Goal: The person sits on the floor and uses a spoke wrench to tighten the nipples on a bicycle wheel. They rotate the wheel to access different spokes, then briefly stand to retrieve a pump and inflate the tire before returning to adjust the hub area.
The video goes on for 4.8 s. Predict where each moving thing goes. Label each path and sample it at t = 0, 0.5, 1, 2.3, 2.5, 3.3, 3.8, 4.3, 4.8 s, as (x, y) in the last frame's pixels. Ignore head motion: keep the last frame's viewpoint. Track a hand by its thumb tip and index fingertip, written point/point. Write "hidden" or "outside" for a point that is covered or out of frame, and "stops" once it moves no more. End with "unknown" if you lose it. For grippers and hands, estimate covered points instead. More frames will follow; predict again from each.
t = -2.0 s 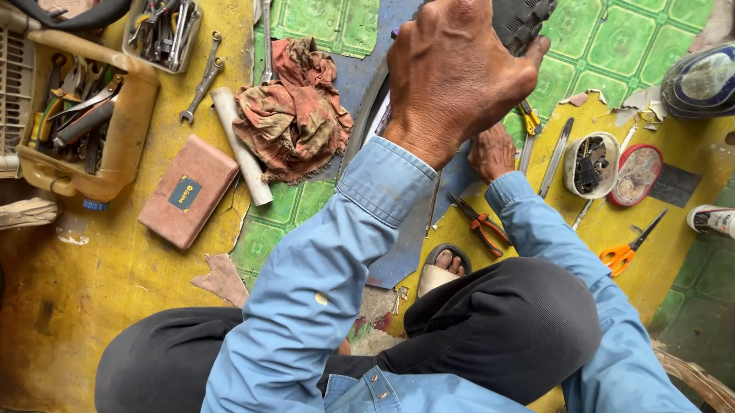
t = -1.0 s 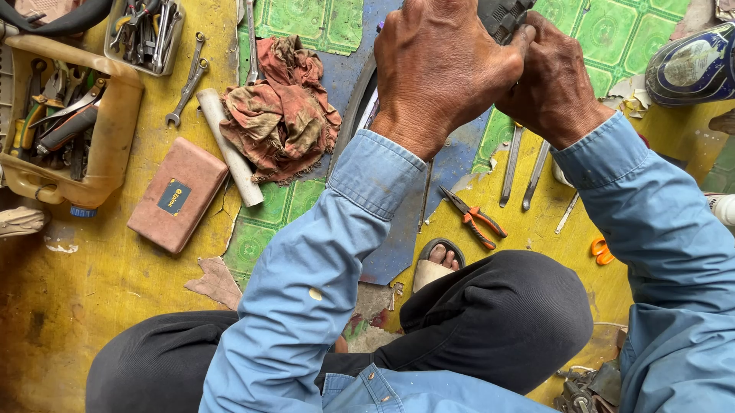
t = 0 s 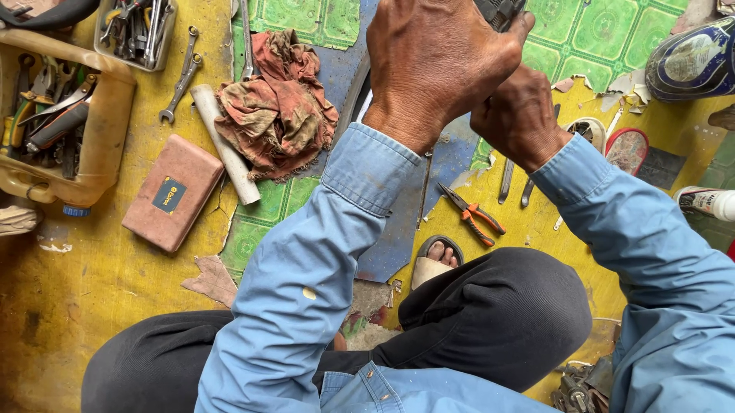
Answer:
bicycle wheel with black knobby tire: (423, 83) (424, 80) (421, 81) (418, 86) (418, 85) (433, 61) (416, 71) (409, 131) (406, 173)
thin metal pick tool: hidden hidden hidden hidden hidden hidden (483, 39) (497, 53) (511, 67)
left hand: (525, 20)/outside (522, 24)/outside (523, 21)/(470, 12) (526, 30)/outside (527, 30)/outside (510, 38)/outside (459, 86)/(399, 28) (366, 265)/(324, 234) (477, 161)/(403, 36)
right hand: (479, 84)/(485, 93) (467, 56)/(477, 58) (468, 51)/(474, 70) (483, 53)/(501, 48) (478, 57)/(497, 62) (460, 57)/(464, 53) (477, 30)/(475, 40) (486, 64)/(474, 63) (407, 128)/(411, 108)

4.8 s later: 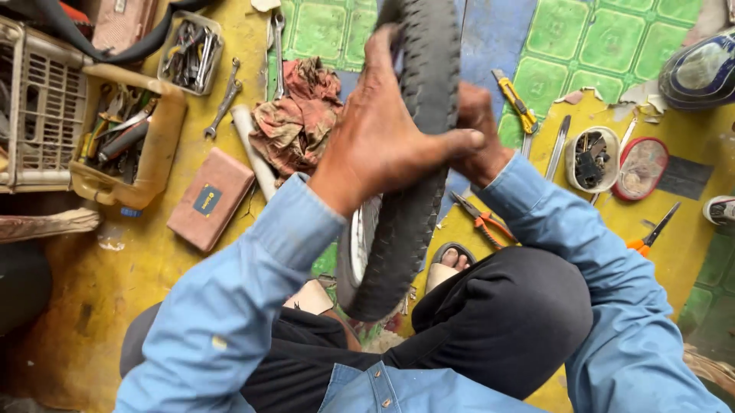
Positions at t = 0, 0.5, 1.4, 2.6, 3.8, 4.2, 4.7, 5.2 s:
bicycle wheel with black knobby tire: (402, 161) (336, 119) (339, 70) (394, 82) (398, 83) (407, 84) (398, 82) (393, 85)
thin metal pick tool: (509, 76) (523, 87) (451, 65) (449, 57) (447, 61) (448, 59) stops
left hand: (466, 148)/(397, 43) (367, 145)/(331, 29) (343, 97)/(296, 35) (420, 117)/(369, 52) (423, 118)/(371, 52) (433, 119)/(384, 54) (433, 109)/(378, 47) (425, 116)/(366, 45)
right hand: (410, 128)/(412, 110) (517, 84)/(512, 82) (448, 53)/(445, 58) (442, 53)/(443, 62) (437, 60)/(440, 64) (448, 70)/(456, 73) (474, 47)/(468, 54) (448, 46)/(449, 55)

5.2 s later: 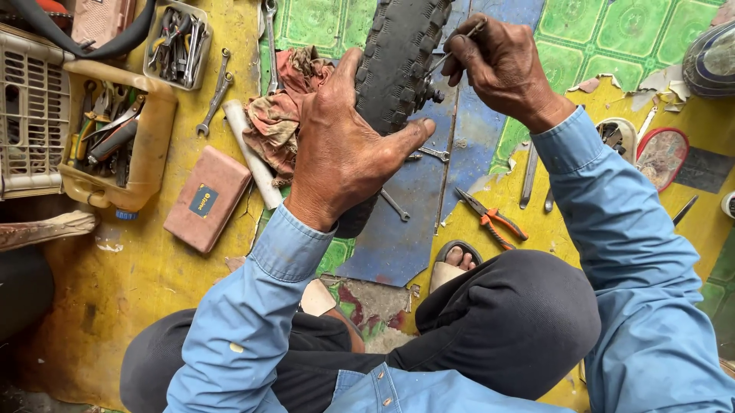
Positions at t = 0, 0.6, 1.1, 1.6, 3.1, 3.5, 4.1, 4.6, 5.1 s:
bicycle wheel with black knobby tire: (393, 89) (393, 92) (375, 88) (365, 88) (355, 89) (380, 90) (421, 91) (428, 90) (397, 88)
thin metal pick tool: (456, 47) (443, 93) (432, 129) (430, 132) (429, 93) (446, 85) hidden hidden hidden
left hand: (429, 124)/(362, 45) (437, 114)/(364, 36) (425, 101)/(358, 30) (418, 99)/(364, 38) (403, 91)/(350, 33) (434, 97)/(370, 35) (476, 108)/(398, 35) (483, 107)/(409, 39) (460, 96)/(392, 19)
right hand: (453, 38)/(455, 47) (441, 96)/(437, 89) (431, 122)/(423, 106) (426, 127)/(420, 111) (445, 103)/(438, 94) (453, 83)/(456, 85) (447, 111)/(456, 105) (443, 121)/(461, 129) (458, 98)/(454, 102)

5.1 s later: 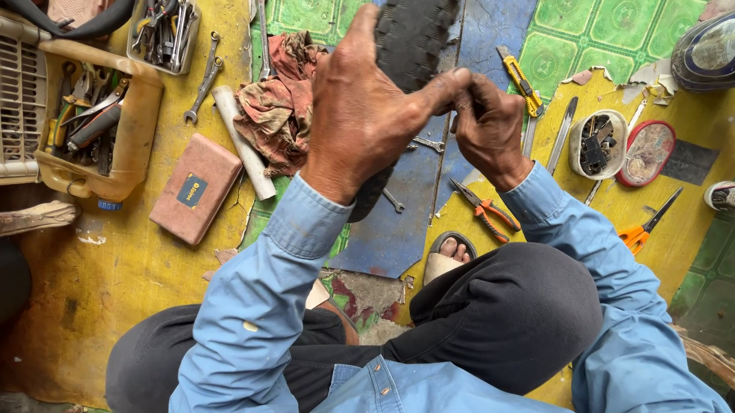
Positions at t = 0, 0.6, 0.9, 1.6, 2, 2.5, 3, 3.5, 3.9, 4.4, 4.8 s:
bicycle wheel with black knobby tire: (400, 69) (382, 67) (385, 68) (375, 68) (368, 69) (376, 71) (370, 68) (370, 66) (367, 65) (373, 61) (380, 56)
thin metal pick tool: hidden (447, 88) (442, 92) (430, 100) (480, 17) (446, 66) (439, 65) (455, 43) (474, 45) (500, 33) (503, 32)
left hand: (465, 77)/outside (444, 76)/outside (447, 80)/(378, 7) (433, 76)/(360, 11) (429, 78)/(358, 15) (433, 81)/(368, 20) (431, 77)/(363, 18) (431, 75)/(362, 14) (429, 72)/(362, 12) (434, 64)/(367, 4) (460, 18)/outside
right hand: (457, 85)/(452, 90) (452, 90)/(440, 86) (443, 89)/(440, 96) (434, 87)/(433, 101) (486, 34)/(480, 54) (431, 75)/(440, 47) (438, 66)/(438, 65) (445, 38)/(450, 43) (466, 46)/(469, 54) (492, 32)/(502, 27) (498, 23)/(497, 24)

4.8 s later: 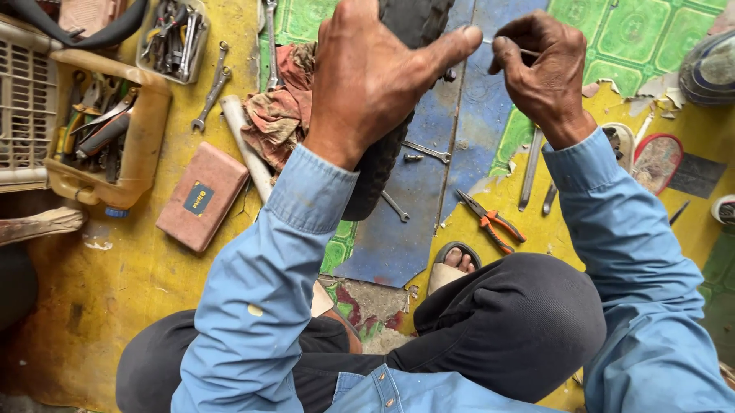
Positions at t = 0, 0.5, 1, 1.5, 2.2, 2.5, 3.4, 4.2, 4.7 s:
bicycle wheel with black knobby tire: (390, 75) (416, 80) (432, 80) (429, 79) (417, 81) (424, 77) (431, 82) (423, 80) (398, 83)
thin metal pick tool: (511, 47) (485, 63) hidden hidden (480, 79) (465, 102) hidden hidden (471, 101)
left hand: (471, 40)/(406, 19) (510, 21)/(453, 30) (533, 26)/(470, 29) (527, 21)/(475, 20) (512, 25)/(455, 45) (522, 28)/(460, 10) (530, 35)/outside (519, 33)/outside (494, 23)/(432, 19)
right hand: (506, 39)/(505, 39) (471, 50)/(484, 77) (453, 68)/(468, 82) (481, 35)/(479, 65) (461, 68)/(462, 72) (453, 96)/(451, 96) (464, 57)/(461, 38) (473, 58)/(477, 78) (454, 89)/(448, 76)

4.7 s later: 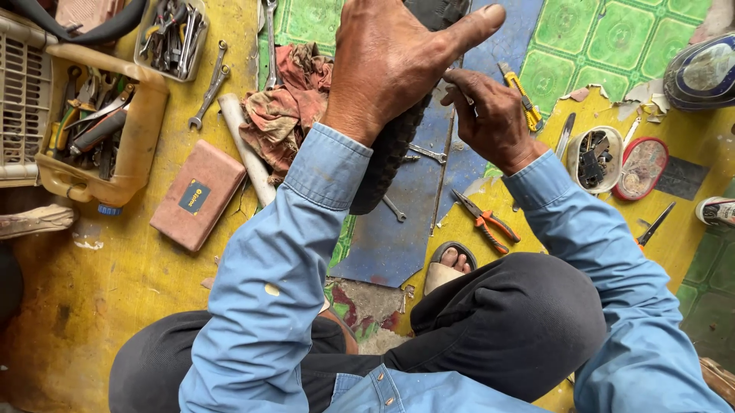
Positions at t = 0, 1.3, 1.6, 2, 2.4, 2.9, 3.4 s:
bicycle wheel with black knobby tire: (400, 80) (428, 56) (411, 58) (418, 66) (436, 68) (455, 69) (452, 71)
thin metal pick tool: (469, 101) hidden (502, 41) (509, 42) (486, 65) hidden hidden
left hand: (494, 22)/(434, 19) (401, 151)/(376, 128) (418, 50)/(391, 23) (470, 14)/(454, 17) unknown
right hand: (452, 89)/(446, 76) (491, 9)/(490, 25) (498, 27)/(495, 32) (491, 30)/(488, 31) (472, 56)/(471, 59) (498, 33)/(511, 29) (466, 62)/(484, 55)

